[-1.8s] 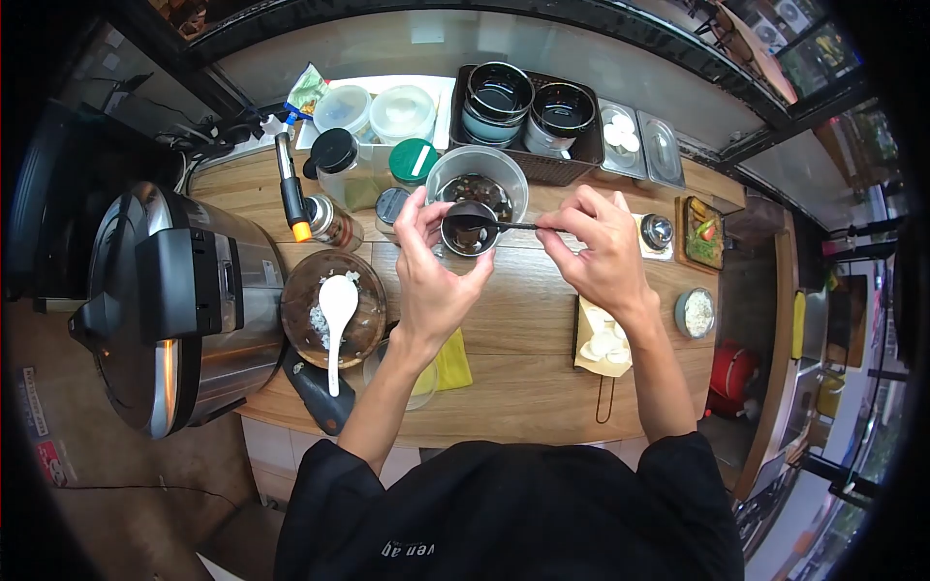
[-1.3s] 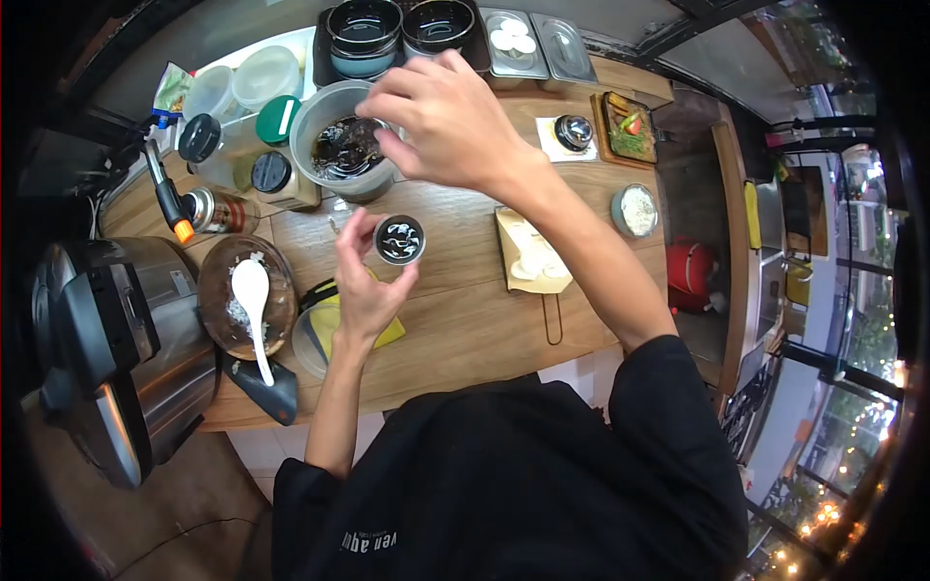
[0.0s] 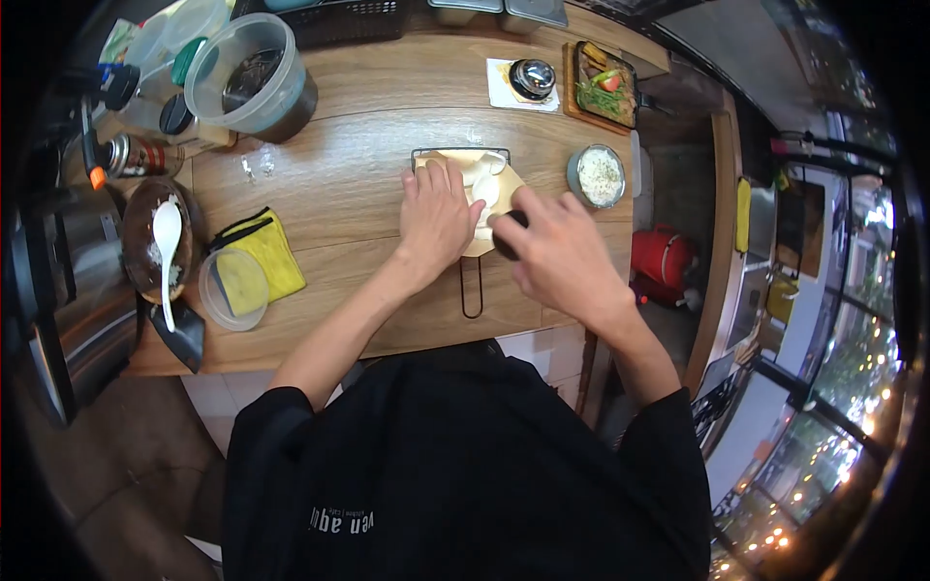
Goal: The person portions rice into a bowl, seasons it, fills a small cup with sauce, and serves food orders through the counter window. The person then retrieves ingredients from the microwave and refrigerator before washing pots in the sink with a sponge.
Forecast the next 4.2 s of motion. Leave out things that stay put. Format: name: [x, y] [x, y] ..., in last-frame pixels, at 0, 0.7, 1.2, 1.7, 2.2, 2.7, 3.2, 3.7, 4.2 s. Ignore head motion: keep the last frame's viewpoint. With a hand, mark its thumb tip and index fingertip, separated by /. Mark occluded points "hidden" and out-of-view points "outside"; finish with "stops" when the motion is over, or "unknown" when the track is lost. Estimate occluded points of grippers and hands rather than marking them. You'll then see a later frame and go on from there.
small metal sauce cup: [509, 232] [442, 172] [443, 172] [443, 172] [443, 172] [443, 172] [443, 172] [539, 256] [595, 224]
round clear plastic lid: [234, 288] [234, 288] [238, 284] [270, 272] [216, 71] [243, 47] stops
paper-lined wire basket of crackers: [468, 196] [464, 209] [479, 206] [479, 206] [479, 206] [479, 206] [485, 202] [559, 266] [602, 243]
bowl of rice: [597, 176] [597, 176] [597, 176] [597, 176] [597, 176] [597, 176] [597, 176] [608, 186] [591, 157]
left hand: [477, 203]/[454, 168] [483, 255]/[453, 214] [263, 321]/[238, 245] [315, 334]/[238, 231] [269, 126]/[207, 114] [304, 151]/[285, 141] [416, 150]/[407, 155] [606, 216]/[648, 187] [593, 177]/[627, 161]
right hand: [522, 252]/[501, 223] [452, 190]/[431, 157] [425, 190]/[409, 146] [268, 336]/[282, 192] [219, 119]/[186, 53] [385, 175]/[462, 131] [496, 275]/[505, 267] [572, 324]/[580, 318] [605, 299]/[611, 296]

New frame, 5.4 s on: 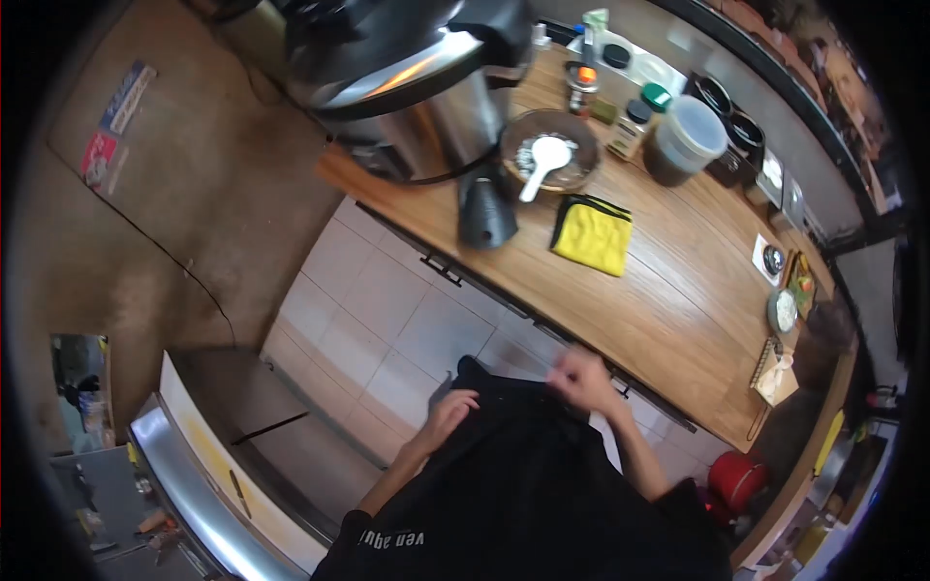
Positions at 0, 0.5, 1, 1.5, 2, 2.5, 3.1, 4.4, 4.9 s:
yellow cloth with black trim: [591, 235] [568, 249] stops
black microwave door: hidden hidden hidden outside [162, 34] [160, 40] [160, 40] [173, 27] outside
round plastic bag of meat: hidden hidden hidden hidden outside outside outside [147, 209] [160, 377]
oblong plastic bag of meat: hidden hidden hidden hidden outside outside outside [177, 191] [190, 354]
left hand: [464, 407]/[476, 402] [248, 281]/[251, 271] [219, 206]/[222, 193] [169, 32]/[180, 24] [106, 92]/[111, 73] [107, 109]/[102, 105] outside [119, 81]/[120, 83] outside
right hand: [552, 381]/[559, 377] [534, 234]/[568, 226] [470, 211]/[477, 215] [360, 297]/[354, 298] [221, 92]/[227, 84] outside outside [153, 238]/[164, 201] [157, 377]/[170, 385]

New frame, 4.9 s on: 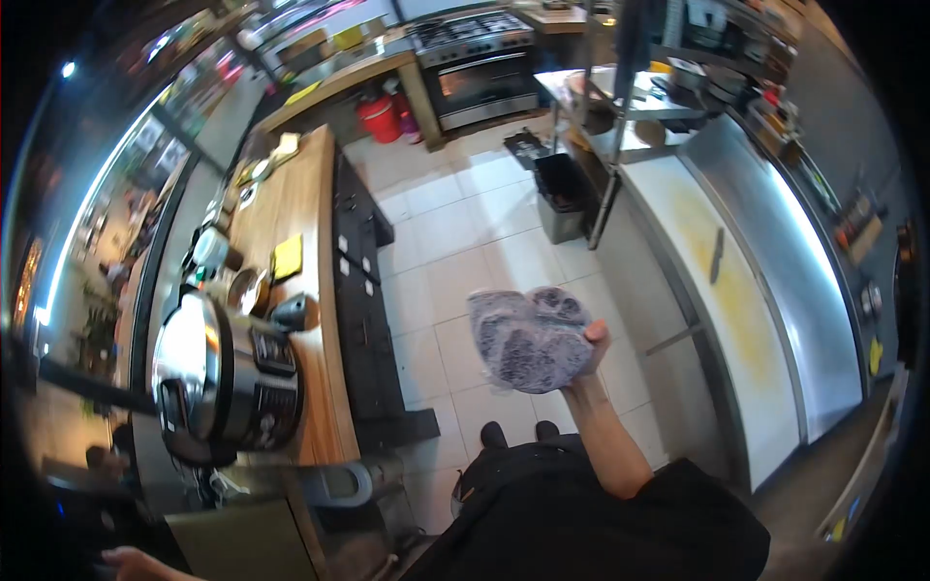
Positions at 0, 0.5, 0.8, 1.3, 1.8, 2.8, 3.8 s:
round plastic bag of meat: [559, 311] [686, 378] [737, 376] [760, 312] [744, 294] [762, 302] [743, 290]
oblong plastic bag of meat: [520, 346] [657, 385] [703, 382] [765, 325] [756, 342] [756, 342] [747, 349]
right hand: [593, 329]/[546, 293] [703, 398]/[692, 363] [745, 384]/[736, 358] [770, 298]/[784, 294] [751, 278]/[751, 284] [778, 310]/[780, 287] [751, 343]/[759, 362]

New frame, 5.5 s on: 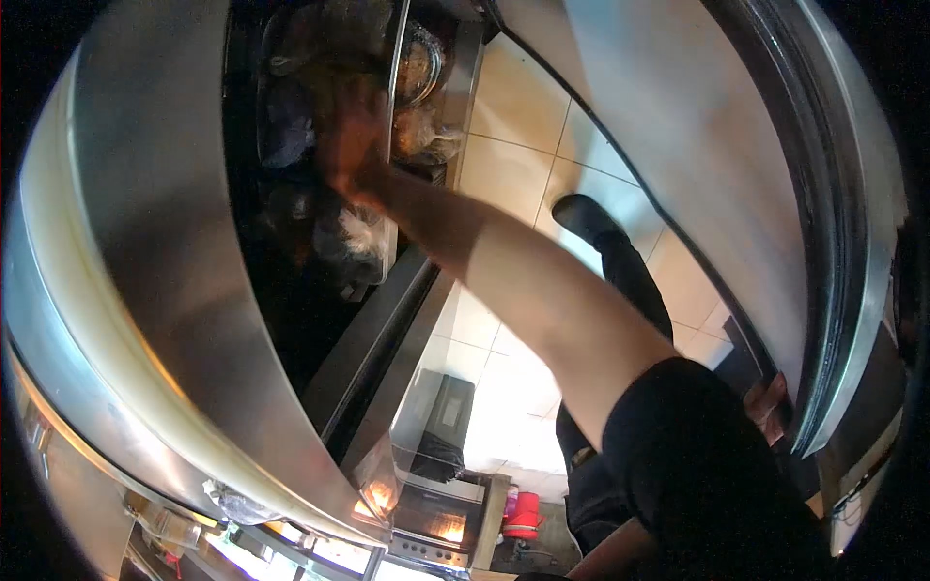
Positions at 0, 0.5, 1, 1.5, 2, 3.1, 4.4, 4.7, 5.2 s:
round plastic bag of meat: [237, 503] [237, 503] [237, 503] [237, 503] [244, 507] [582, 580] outside stops
stainless refrigerator door: [712, 174] [725, 152] [704, 200] [518, 291] hidden hidden hidden hidden hidden
yellow plastic bag of food: hidden [325, 95] [348, 217] outside hidden outside outside stops
left hand: [682, 279]/[712, 264] [661, 276]/[687, 262] [658, 314]/[684, 300] [540, 459]/[556, 446] [283, 518]/[217, 510] outside/[581, 577] outside outside outside
right hand: [328, 128]/[331, 97] [273, 38]/[261, 32] [319, 204]/[305, 191] outside unknown

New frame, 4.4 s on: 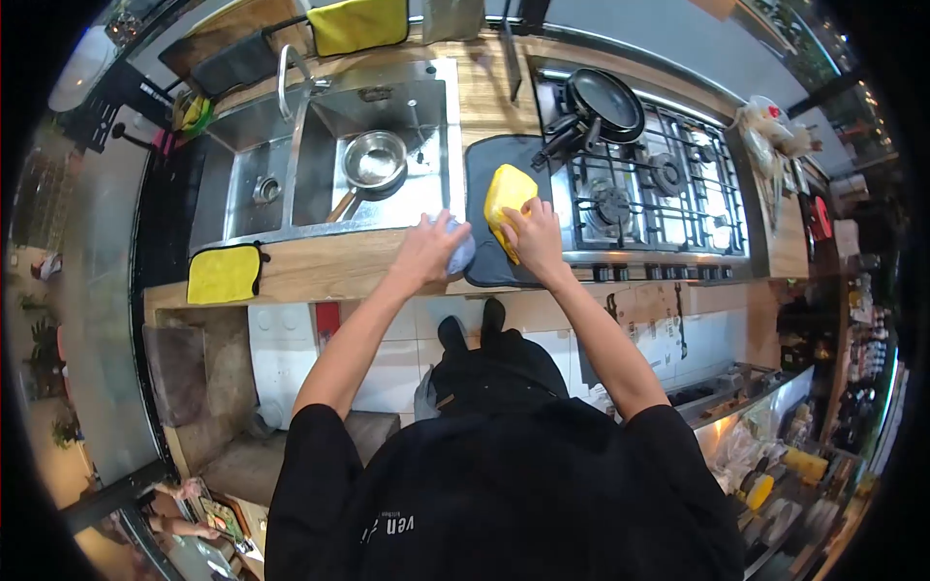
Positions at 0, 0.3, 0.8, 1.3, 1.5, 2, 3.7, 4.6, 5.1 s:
small metal sauce cup: [277, 549] [277, 549] [277, 549] [277, 549] [277, 549] [277, 549] hidden [270, 547] [189, 533]
paper-lined wire basket of crackers: [284, 538] [284, 538] [284, 538] [284, 538] [284, 538] [284, 538] [284, 538] [275, 543] [197, 533]
round plastic bag of meat: [458, 247] [457, 246] [438, 254] stops
skillet of food on a wooden board: [221, 519] [221, 519] [221, 519] [221, 519] [221, 519] [176, 526] hidden hidden hidden
left hand: [442, 267]/[462, 227] [449, 272]/[480, 229] [380, 490]/[381, 481] outside/[259, 563] [233, 559]/[225, 532] [199, 559]/[181, 534] [179, 530]/[170, 513] [310, 568]/[314, 556] [221, 564]/[223, 555]
right hand: [505, 229]/[508, 215] [507, 221]/[519, 199] [421, 214]/[425, 187] [198, 466]/[209, 475] [195, 499]/[207, 500] [176, 480]/[187, 480] [190, 477]/[201, 480] [245, 537]/[255, 533] [170, 517]/[180, 516]

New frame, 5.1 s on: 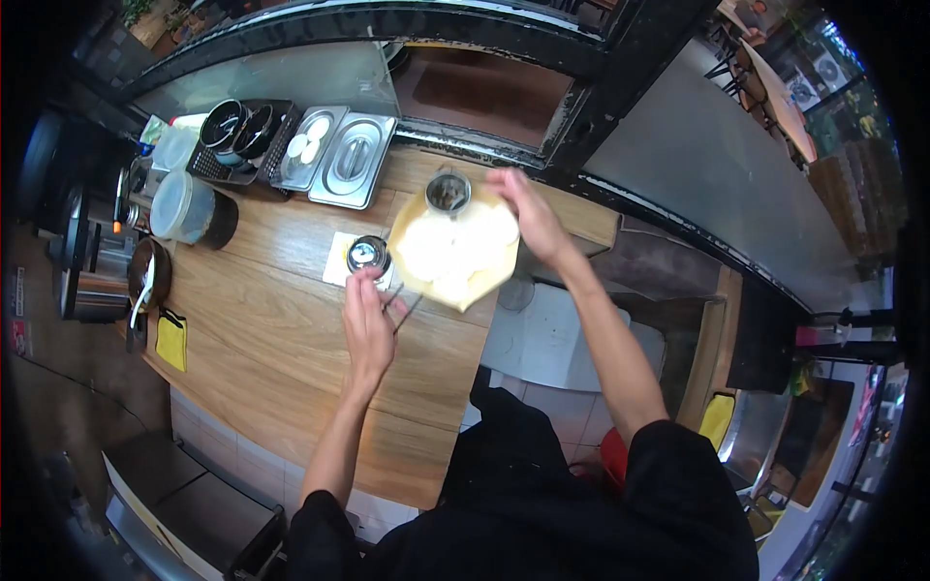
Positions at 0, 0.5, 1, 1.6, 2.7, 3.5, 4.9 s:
small metal sauce cup: [448, 193] [476, 69] [498, 82] [519, 95] hidden hidden hidden
paper-lined wire basket of crackers: [455, 244] [472, 100] [501, 100] [492, 112] hidden hidden hidden
frosted sliding window panel: [276, 80] [276, 80] [276, 80] [276, 80] [465, 90] hidden hidden
left hand: [366, 278]/[382, 272] [409, 95]/[416, 111] [455, 78]/[444, 83] [469, 69]/[462, 74] [519, 116]/[524, 110] [488, 528]/[476, 524] [719, 522]/[719, 519]
right hand: [508, 174]/[486, 179] [495, 55]/[500, 47] [524, 56]/[534, 52] [533, 69]/[543, 89] [656, 395]/[665, 379] [489, 543]/[487, 528] [671, 490]/[664, 486]

